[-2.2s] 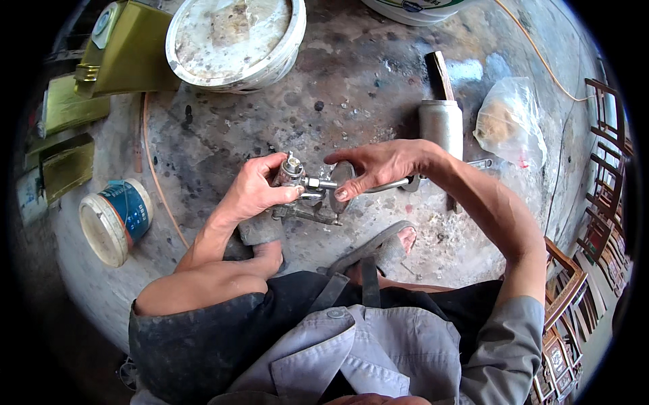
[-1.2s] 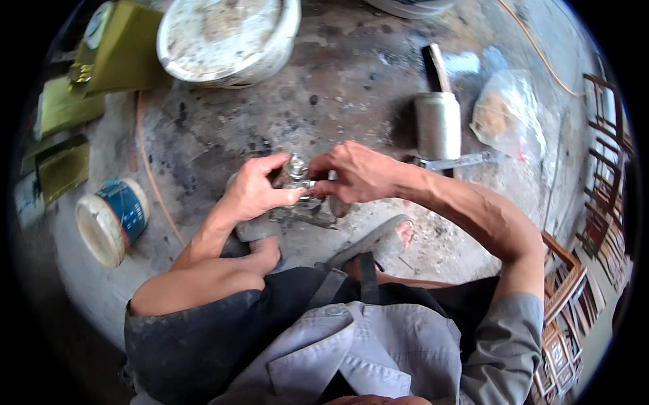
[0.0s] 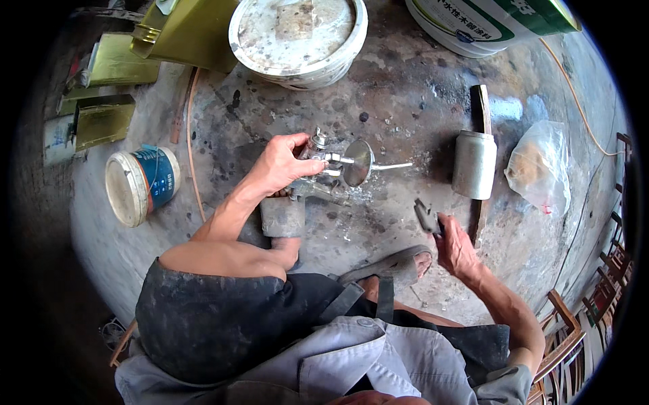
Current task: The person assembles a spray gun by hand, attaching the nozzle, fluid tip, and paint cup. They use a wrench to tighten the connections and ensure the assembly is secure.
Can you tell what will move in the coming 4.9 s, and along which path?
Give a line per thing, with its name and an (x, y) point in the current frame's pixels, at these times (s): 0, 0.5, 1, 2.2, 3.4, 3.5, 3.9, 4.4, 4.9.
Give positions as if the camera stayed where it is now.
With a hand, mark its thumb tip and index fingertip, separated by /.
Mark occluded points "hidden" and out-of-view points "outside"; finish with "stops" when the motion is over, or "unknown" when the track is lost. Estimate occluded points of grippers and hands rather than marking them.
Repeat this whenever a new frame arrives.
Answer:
metal spray gun with cup lid and siphon tube: (322, 169) (334, 170) (335, 174) (338, 174) (338, 174) (338, 174) (336, 178) (344, 166) (348, 137)
adjustable wrench: (430, 222) (352, 219) (330, 221) (382, 228) (403, 225) (404, 225) (421, 221) (459, 215) (466, 243)
left hand: (321, 167)/(321, 155) (330, 179)/(331, 162) (336, 185)/(335, 162) (341, 185)/(338, 165) (334, 189)/(334, 158) (334, 189)/(334, 159) (329, 192)/(333, 164) (338, 179)/(341, 157) (337, 131)/(338, 117)
right hand: (439, 236)/(439, 216) (382, 205)/(397, 219) (372, 204)/(386, 221) (363, 202)/(372, 206) (364, 201)/(372, 203) (364, 201)/(373, 203) (371, 201)/(381, 199) (392, 206)/(404, 204) (450, 238)/(457, 238)

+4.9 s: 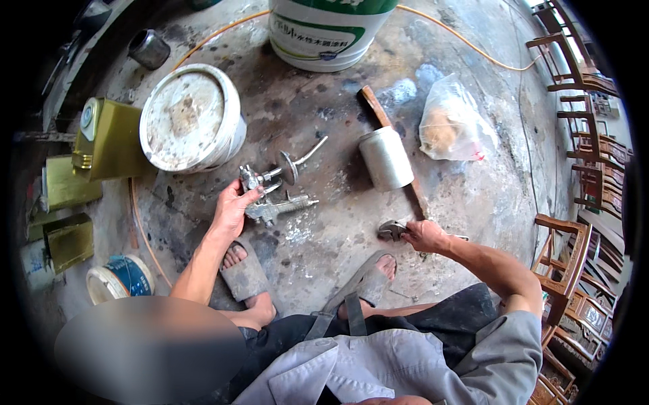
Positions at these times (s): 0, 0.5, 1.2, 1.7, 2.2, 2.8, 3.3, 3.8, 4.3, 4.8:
gold tin with cut-open flap lid: (69, 241) (69, 241) (69, 241) (69, 230) (67, 237) (77, 235) (109, 214) (146, 224) (172, 214) (184, 226)
left hand: (255, 190)/(253, 178) (222, 279)/(223, 262) (120, 239)/(108, 227) (56, 242)/(46, 238) (49, 240)/(50, 238) (65, 251)/(62, 245) (101, 250)/(102, 240) (165, 267)/(162, 246) (152, 259)/(130, 223) (160, 262)/(131, 191)
right hand: (401, 234)/(409, 230) (350, 241)/(340, 229) (399, 271)/(389, 267) (364, 253)/(352, 238) (347, 243)/(337, 230) (343, 246)/(334, 234) (341, 249)/(330, 238) (337, 254)/(326, 242) (330, 254)/(320, 242) (323, 259)/(320, 246)

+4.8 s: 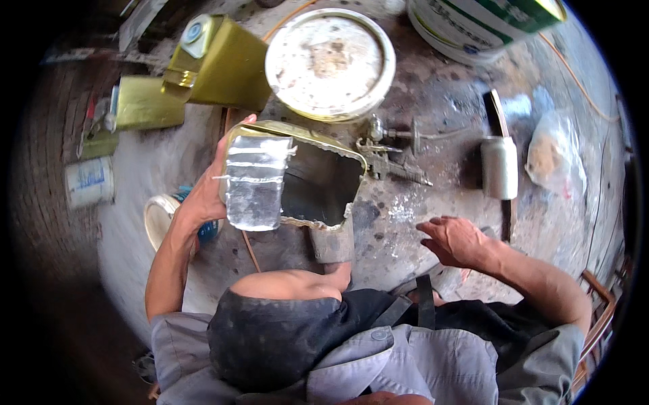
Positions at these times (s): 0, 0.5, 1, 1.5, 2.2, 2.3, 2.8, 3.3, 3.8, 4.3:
gold tin with cut-open flap lid: (299, 175) (291, 183) (289, 183) (263, 160) (218, 175) (218, 174) (237, 169) stops
aluminium paint cup: (499, 168) (499, 168) (499, 168) (499, 168) (499, 168) (496, 165) (485, 149) (477, 154) (480, 146) (480, 146)
left hand: (259, 207)/(247, 124) (255, 188)/(248, 118) (268, 212)/(252, 127) (247, 196)/(222, 137) (194, 210)/(186, 197) (211, 215)/(204, 203) (322, 205)/(318, 179) (338, 213)/(339, 186) (365, 217)/(372, 196) (415, 182)/(419, 153)
right hand: (426, 245)/(425, 231) (429, 252)/(430, 243) (428, 265)/(427, 257) (420, 263)/(417, 258) (442, 252)/(435, 216) (494, 177)/(501, 141) (474, 155)/(498, 129) (474, 179)/(495, 144) (518, 196)/(524, 185) (540, 178)/(523, 191)

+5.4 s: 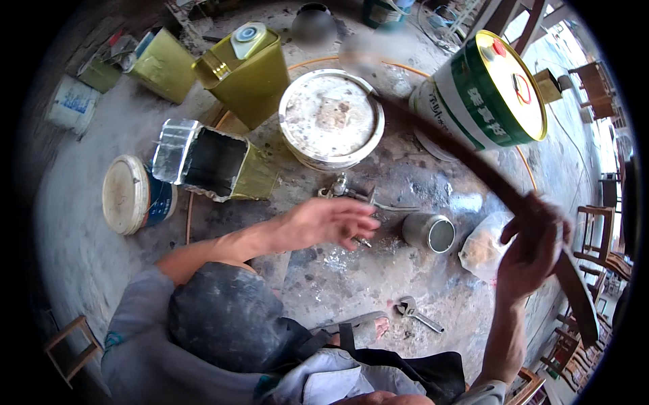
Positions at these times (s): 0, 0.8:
long wooden stick: (502, 189) (499, 207)
left hand: (345, 225)/(369, 212) (170, 160)/(173, 141)
right hand: (554, 225)/(540, 205) (567, 251)/(537, 198)

